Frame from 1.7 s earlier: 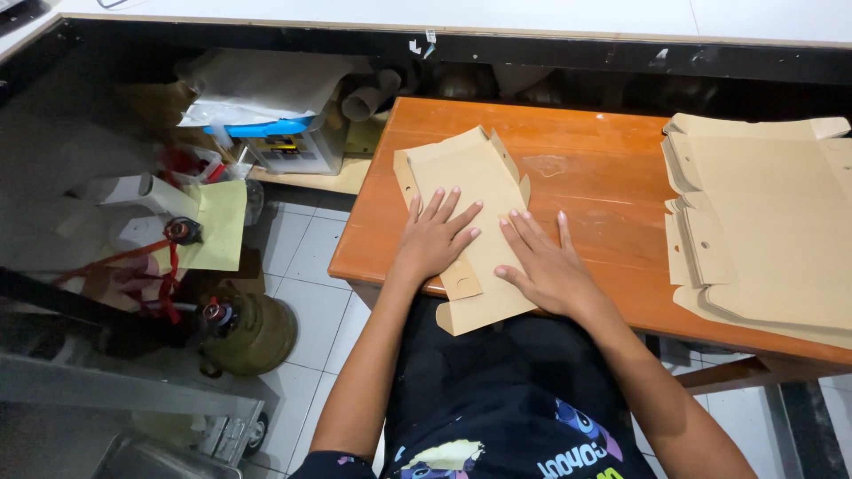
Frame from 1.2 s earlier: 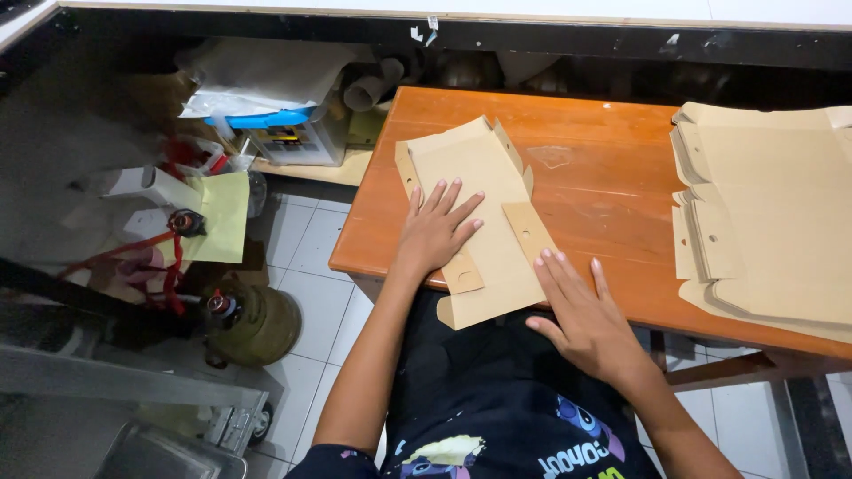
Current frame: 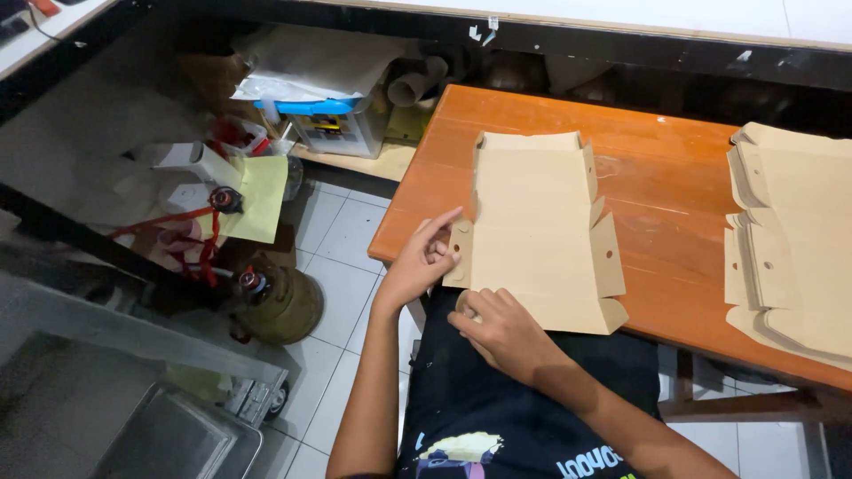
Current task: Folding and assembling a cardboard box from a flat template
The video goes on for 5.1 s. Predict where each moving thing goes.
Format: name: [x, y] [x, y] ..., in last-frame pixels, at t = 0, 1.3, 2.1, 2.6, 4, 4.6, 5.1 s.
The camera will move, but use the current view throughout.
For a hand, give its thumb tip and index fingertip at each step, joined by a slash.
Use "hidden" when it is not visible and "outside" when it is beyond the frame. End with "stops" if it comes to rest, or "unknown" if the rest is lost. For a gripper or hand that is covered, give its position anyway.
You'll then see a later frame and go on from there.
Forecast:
left hand: [455, 259]/[457, 210] [486, 279]/[477, 231] [494, 282]/[486, 237] [501, 278]/[476, 217] [531, 311]/[524, 297] [528, 306]/[531, 295] [523, 292]/[534, 285]
right hand: [461, 328]/[450, 318] [498, 295]/[501, 270] [508, 293]/[503, 271] [496, 293]/[498, 258] [541, 323]/[539, 303] [534, 312]/[533, 299] [533, 314]/[532, 301]

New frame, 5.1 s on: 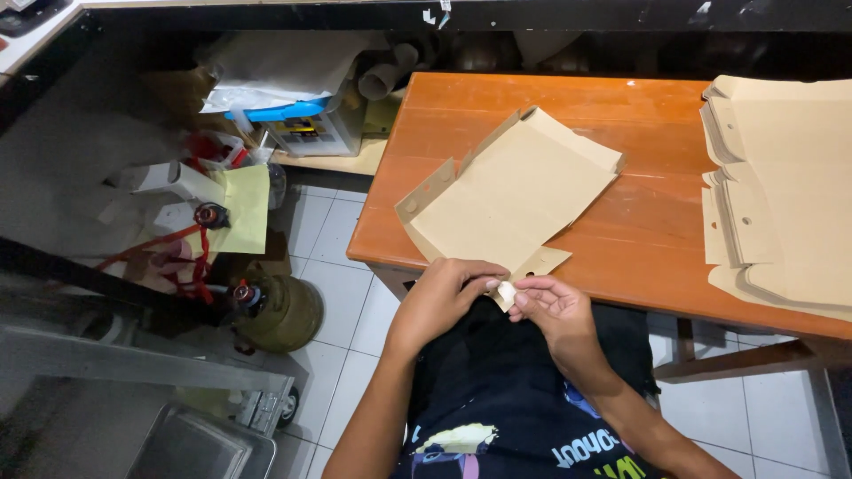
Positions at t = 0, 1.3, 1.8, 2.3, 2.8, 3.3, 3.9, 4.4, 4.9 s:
brown cardboard box template: [510, 202] [539, 208] [507, 209] [518, 206] [538, 202] [524, 215] [523, 232] [522, 222] [507, 224]
left hand: [499, 278]/[511, 269] [496, 301]/[504, 274] [489, 280]/[487, 274] [449, 210]/[433, 185] [473, 229]/[477, 177] [501, 228]/[497, 183] [610, 175]/[576, 181] [587, 196]/[582, 207] [584, 212]/[577, 220]
right hand: [518, 297]/[516, 283] [533, 290]/[545, 284] [560, 291]/[565, 289] [624, 241]/[621, 210] [617, 248]/[618, 173] [597, 249]/[601, 183] [591, 274]/[603, 212] [593, 262]/[618, 216] [584, 249]/[601, 224]

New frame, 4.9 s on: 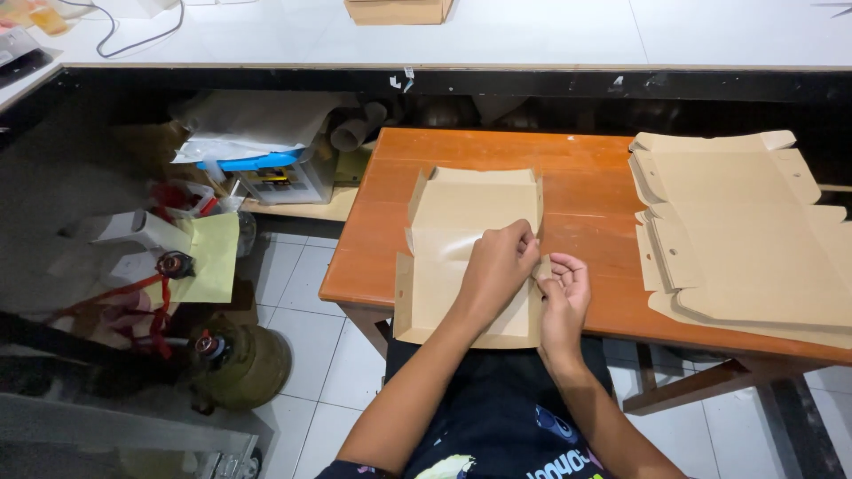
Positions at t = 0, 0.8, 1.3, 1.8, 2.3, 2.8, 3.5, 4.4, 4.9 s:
brown cardboard box template: [471, 258] [478, 256] [475, 256] [481, 239] [485, 232] [484, 233] [496, 234] [492, 217] [508, 217]
left hand: [536, 244]/[531, 252] [454, 211]/[446, 213] [424, 242]/[411, 237] [436, 256]/[422, 234] [446, 259]/[438, 212] [442, 235]/[440, 220] [447, 259]/[440, 220] [470, 275]/[455, 237] [450, 261]/[431, 242]
right hand: [541, 279]/[554, 256] [546, 272]/[558, 252] [539, 295]/[552, 224] [535, 269]/[552, 227] [541, 260]/[554, 230] [540, 266]/[551, 225] [557, 263]/[566, 221] [440, 259]/[435, 249] [460, 251]/[451, 242]

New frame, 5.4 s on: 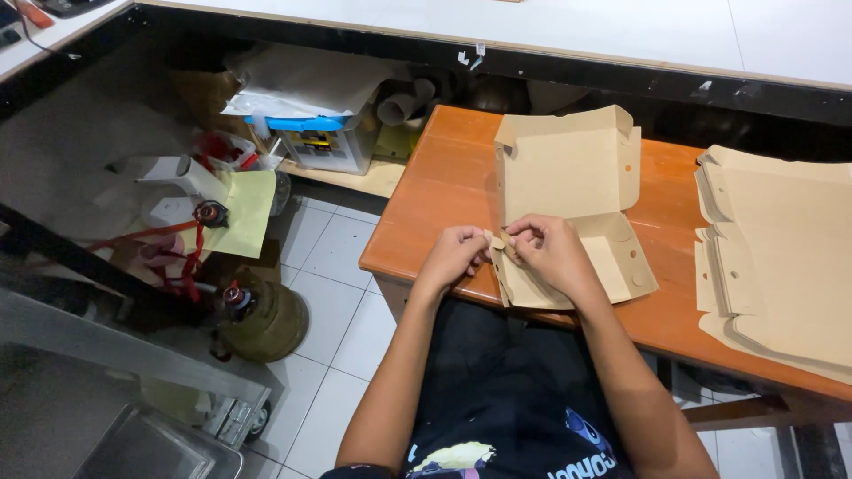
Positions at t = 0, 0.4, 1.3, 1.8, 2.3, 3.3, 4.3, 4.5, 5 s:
brown cardboard box template: [570, 214] [576, 214] [567, 214] [561, 221] [546, 243] [549, 219] [558, 221] stops
left hand: [488, 244]/[492, 249] [492, 243]/[496, 244] [500, 245]/[502, 246] [497, 238]/[490, 245] [473, 219]/[481, 215] [575, 263]/[578, 263] [557, 274]/[564, 276] [556, 277]/[565, 279] [558, 282]/[568, 284]
right hand: [513, 246]/[504, 235] [517, 242]/[507, 229] [504, 257]/[499, 237] [506, 266]/[495, 246] [606, 297]/[618, 280] [546, 321]/[539, 301] [562, 304]/[565, 308] stops

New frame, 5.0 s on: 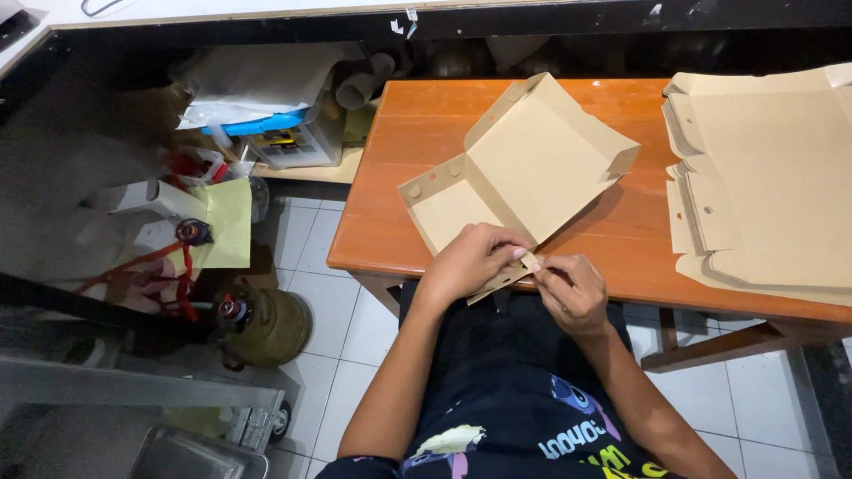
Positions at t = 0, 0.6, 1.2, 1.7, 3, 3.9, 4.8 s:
brown cardboard box template: [513, 186] [510, 185] [513, 184] [513, 184] [518, 187] [505, 137] [508, 155]
left hand: [522, 248]/[533, 248] [520, 251]/[531, 251] [525, 258]/[534, 254] [526, 259]/[536, 255] [482, 284]/[481, 280] [440, 100]/[392, 48] [438, 118]/[416, 80]
right hand: [535, 267]/[537, 277] [535, 267]/[534, 273] [534, 264]/[532, 270] [534, 262]/[532, 260] [542, 250]/[541, 246] [582, 141]/[586, 93] [567, 95]/[569, 66]

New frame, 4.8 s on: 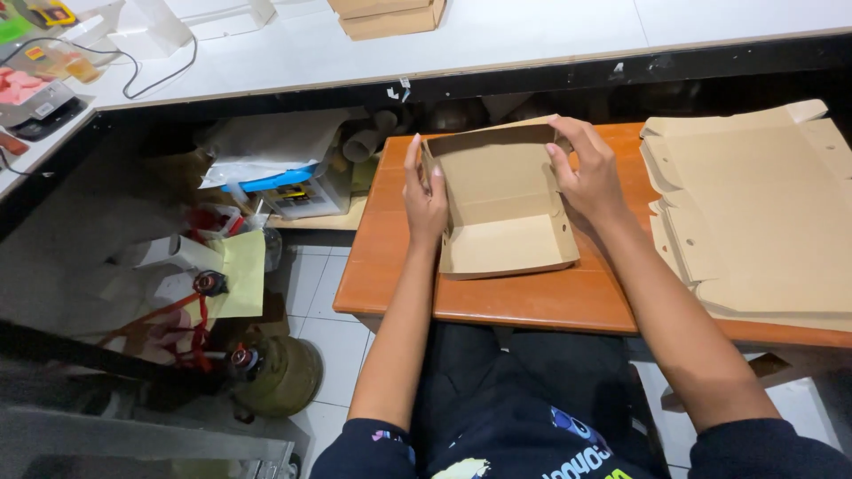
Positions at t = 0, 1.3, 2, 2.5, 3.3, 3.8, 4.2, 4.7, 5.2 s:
brown cardboard box template: [501, 200] [520, 192] [526, 192] [526, 195] [524, 198] [523, 196] [524, 196] stops
left hand: [435, 170]/[413, 139] [433, 176]/[423, 158] [437, 178]/[441, 172] [437, 178]/[443, 172] [431, 177]/[442, 173] [430, 175]/[441, 174] [425, 174]/[439, 172] [439, 174]/[447, 177] [451, 175]/[450, 170]
right hand: [549, 145]/[548, 120] [454, 167]/[463, 169] [462, 166]/[465, 167] [457, 171]/[461, 173] [454, 177]/[457, 177] [456, 176]/[454, 173] stops

